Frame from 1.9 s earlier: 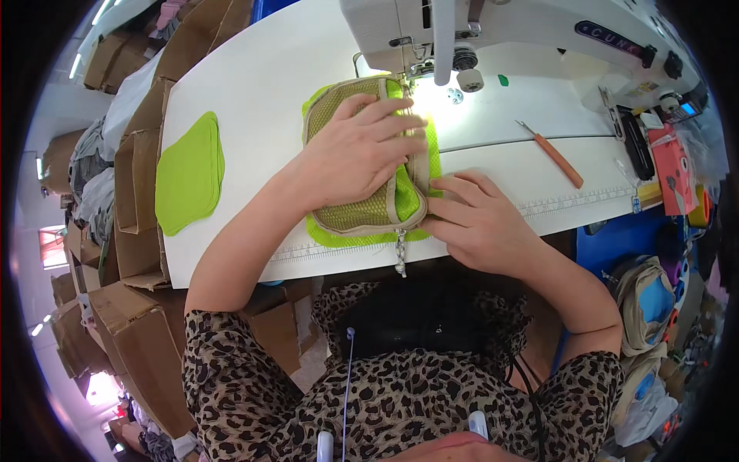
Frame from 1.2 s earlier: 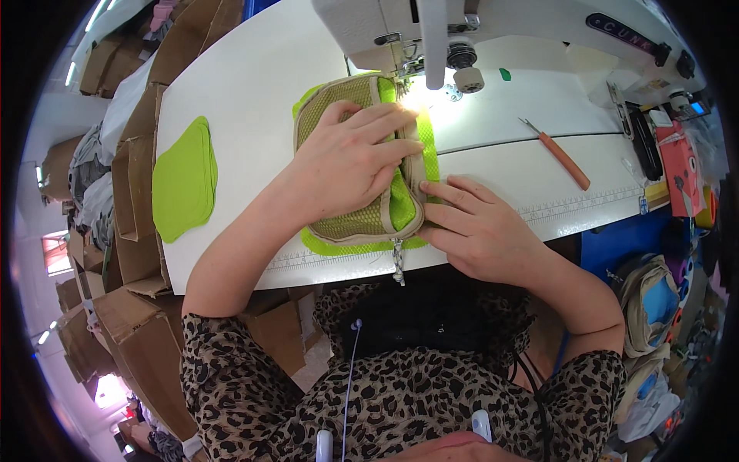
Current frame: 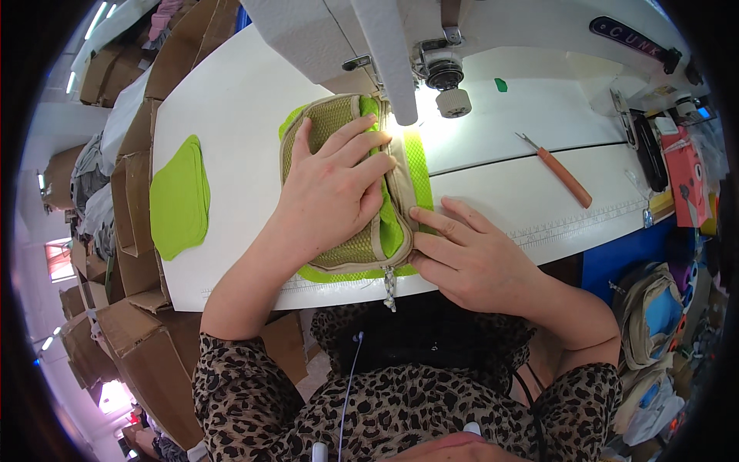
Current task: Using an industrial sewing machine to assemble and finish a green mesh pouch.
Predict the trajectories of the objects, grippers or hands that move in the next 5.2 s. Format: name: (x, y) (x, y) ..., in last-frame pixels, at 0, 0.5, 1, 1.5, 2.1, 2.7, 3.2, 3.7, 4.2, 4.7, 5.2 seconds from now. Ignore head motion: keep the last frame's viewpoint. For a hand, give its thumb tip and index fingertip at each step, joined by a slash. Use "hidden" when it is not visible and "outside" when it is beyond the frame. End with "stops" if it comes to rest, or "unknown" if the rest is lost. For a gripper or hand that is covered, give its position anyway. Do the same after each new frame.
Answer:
green mesh pouch with beige trim: (350, 185) (350, 184) (353, 183) (355, 184) (355, 183) (353, 183) (358, 181) (354, 184) (354, 181) (356, 164) (346, 154)
left hand: (370, 180)/(386, 164) (370, 179)/(400, 158) (391, 189)/(400, 163) (396, 198)/(395, 162) (391, 197)/(393, 158) (407, 204)/(401, 163) (408, 191)/(409, 160) (405, 198)/(410, 164) (404, 189)/(407, 157) (406, 167)/(402, 139) (414, 215)/(398, 159)
right hand: (429, 273)/(428, 262) (433, 272)/(423, 260) (440, 270)/(427, 254) (446, 266)/(421, 252) (443, 270)/(425, 249) (450, 265)/(424, 234) (445, 278)/(434, 231) (442, 289)/(430, 236) (445, 280)/(436, 232) (443, 257)/(434, 209) (437, 249)/(428, 200)

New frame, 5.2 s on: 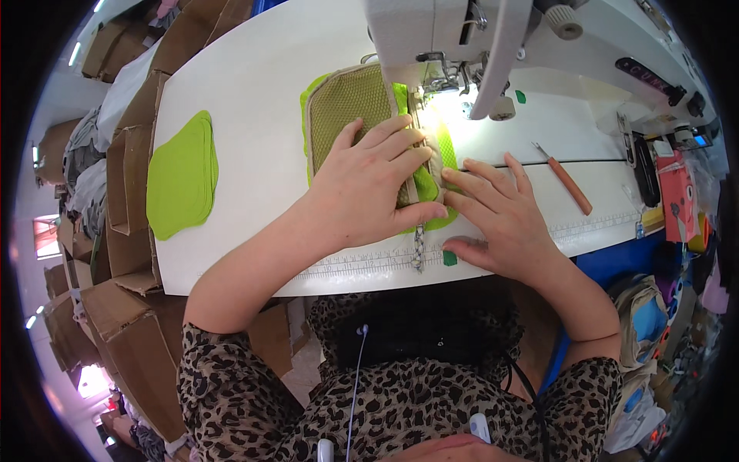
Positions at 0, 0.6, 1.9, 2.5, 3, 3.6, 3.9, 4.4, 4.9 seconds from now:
green mesh pouch with beige trim: (373, 144) (370, 140) (370, 121) (368, 120) (369, 126) (371, 125) (367, 126) (366, 121) (370, 120)
left hand: (435, 209)/(424, 155) (433, 215)/(430, 153) (396, 187)/(422, 158) (401, 177)/(412, 163) (395, 168)/(408, 156) (396, 172)/(413, 161) (400, 176)/(416, 162) (409, 177)/(422, 159) (415, 173)/(422, 158)
right hand: (451, 244)/(448, 197) (448, 246)/(446, 200) (441, 207)/(440, 161) (458, 198)/(458, 179) (455, 207)/(449, 181) (451, 214)/(445, 186) (454, 213)/(447, 186) (454, 209)/(448, 180) (461, 199)/(450, 174)

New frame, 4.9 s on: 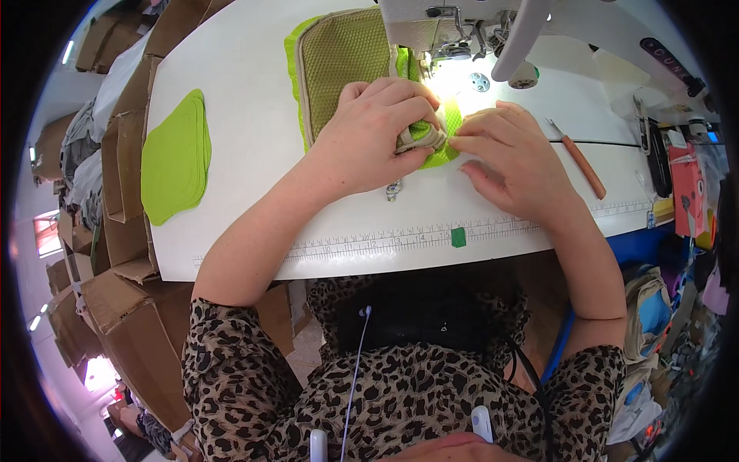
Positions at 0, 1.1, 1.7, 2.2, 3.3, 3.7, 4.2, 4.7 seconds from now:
green mesh pouch with beige trim: (369, 90) (368, 93) (365, 91) (366, 83) (364, 82) (362, 77) (360, 74) (355, 69)
left hand: (418, 147)/(426, 130) (410, 155)/(426, 125) (411, 153)/(428, 118) (418, 143)/(432, 111) (393, 132)/(418, 106) (380, 127)/(401, 105) (406, 124)/(415, 107) (412, 119)/(416, 102)
right hand: (468, 174)/(456, 148) (466, 174)/(448, 151) (467, 175)/(447, 152) (468, 170)/(451, 141) (459, 154)/(443, 130) (452, 151)/(442, 134) (463, 155)/(448, 127) (463, 151)/(446, 118)

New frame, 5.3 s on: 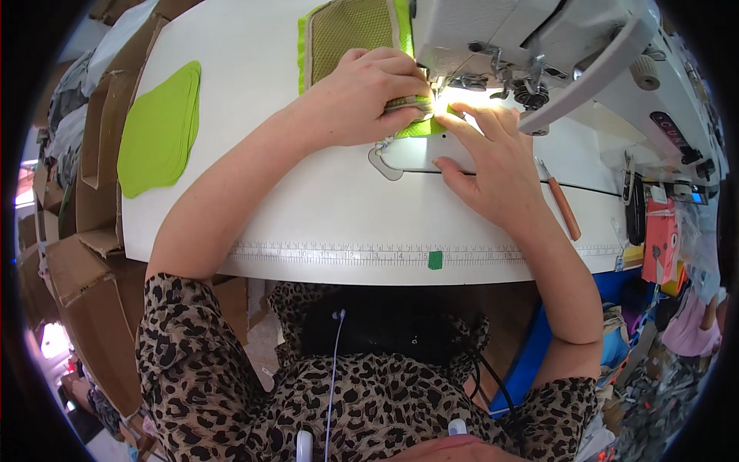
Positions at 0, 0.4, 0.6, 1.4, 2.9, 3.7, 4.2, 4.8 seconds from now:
green mesh pouch with beige trim: (364, 64) (365, 65) (366, 64) (368, 64) (351, 87) (351, 127) (360, 129) (351, 129)
left hand: (411, 112)/(421, 94) (416, 110)/(425, 93) (414, 108)/(424, 91) (431, 93)/(419, 81) (427, 95)/(415, 79) (426, 106)/(409, 90) (410, 104)/(399, 82) (403, 187)/(429, 119)
right hand: (447, 163)/(444, 122) (449, 163)/(447, 116) (447, 165)/(447, 116) (433, 171)/(437, 113) (429, 170)/(439, 116) (450, 163)/(453, 123) (428, 199)/(429, 139) (433, 208)/(437, 178)

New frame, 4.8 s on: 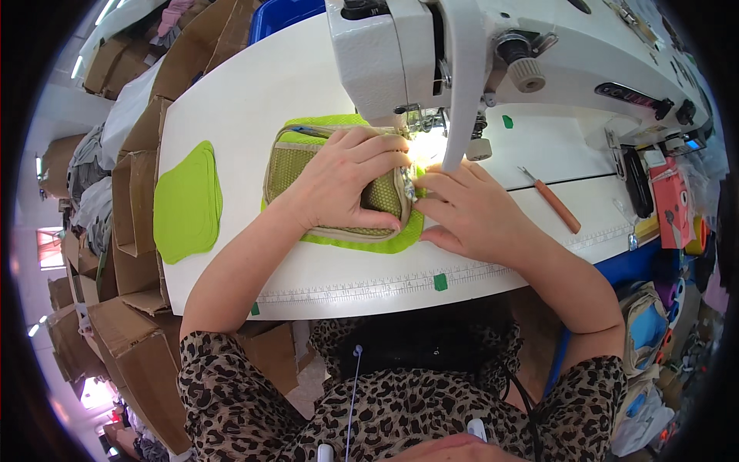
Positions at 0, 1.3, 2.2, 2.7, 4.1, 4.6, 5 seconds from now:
green mesh pouch with beige trim: (342, 185) (338, 186) (349, 189) (346, 191) (349, 180) (352, 179) (357, 178)
left hand: (398, 224)/(406, 160) (408, 206)/(406, 156) (411, 207)/(399, 158) (407, 206)/(402, 164) (408, 191)/(402, 151) (408, 189)/(406, 152) (411, 185)/(406, 148)
right hand: (429, 237)/(425, 210) (430, 214)/(431, 207) (441, 207)/(443, 202) (441, 205)/(441, 199) (440, 192)/(442, 186) stops

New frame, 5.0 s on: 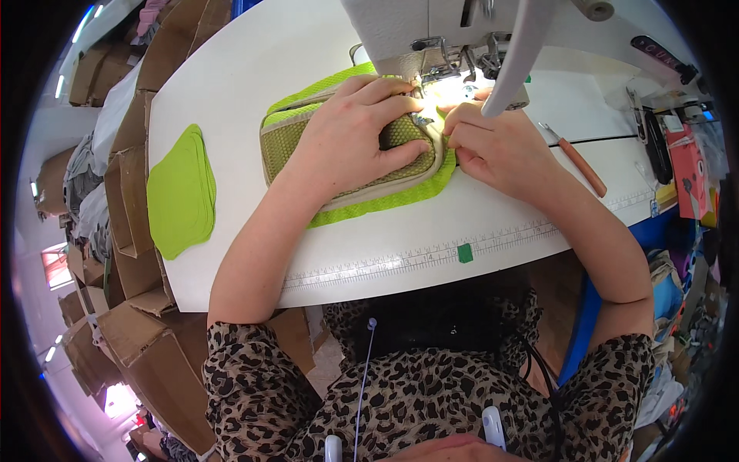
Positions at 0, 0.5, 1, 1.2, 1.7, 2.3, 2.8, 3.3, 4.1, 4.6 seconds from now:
green mesh pouch with beige trim: (356, 142) (349, 132) (353, 131) (343, 172) (343, 243) (401, 233) (422, 231) (420, 238) (409, 244) (354, 217)
left hand: (419, 146)/(410, 105) (413, 131)/(403, 93) (415, 130)/(405, 94) (406, 186)/(401, 143) (402, 275)/(412, 265) (306, 209)/(318, 193) (332, 218)/(337, 217) (330, 211)/(341, 218) (325, 220)/(318, 178) (200, 206)/(230, 151)
right hand: (455, 147)/(459, 142) (451, 137)/(456, 132) (454, 139)/(457, 133) (453, 189)/(448, 183) (433, 220)/(422, 188) (500, 198)/(492, 189) (531, 179)/(510, 171) (524, 190)/(504, 180) (486, 204)/(489, 171) (488, 193)/(481, 176)

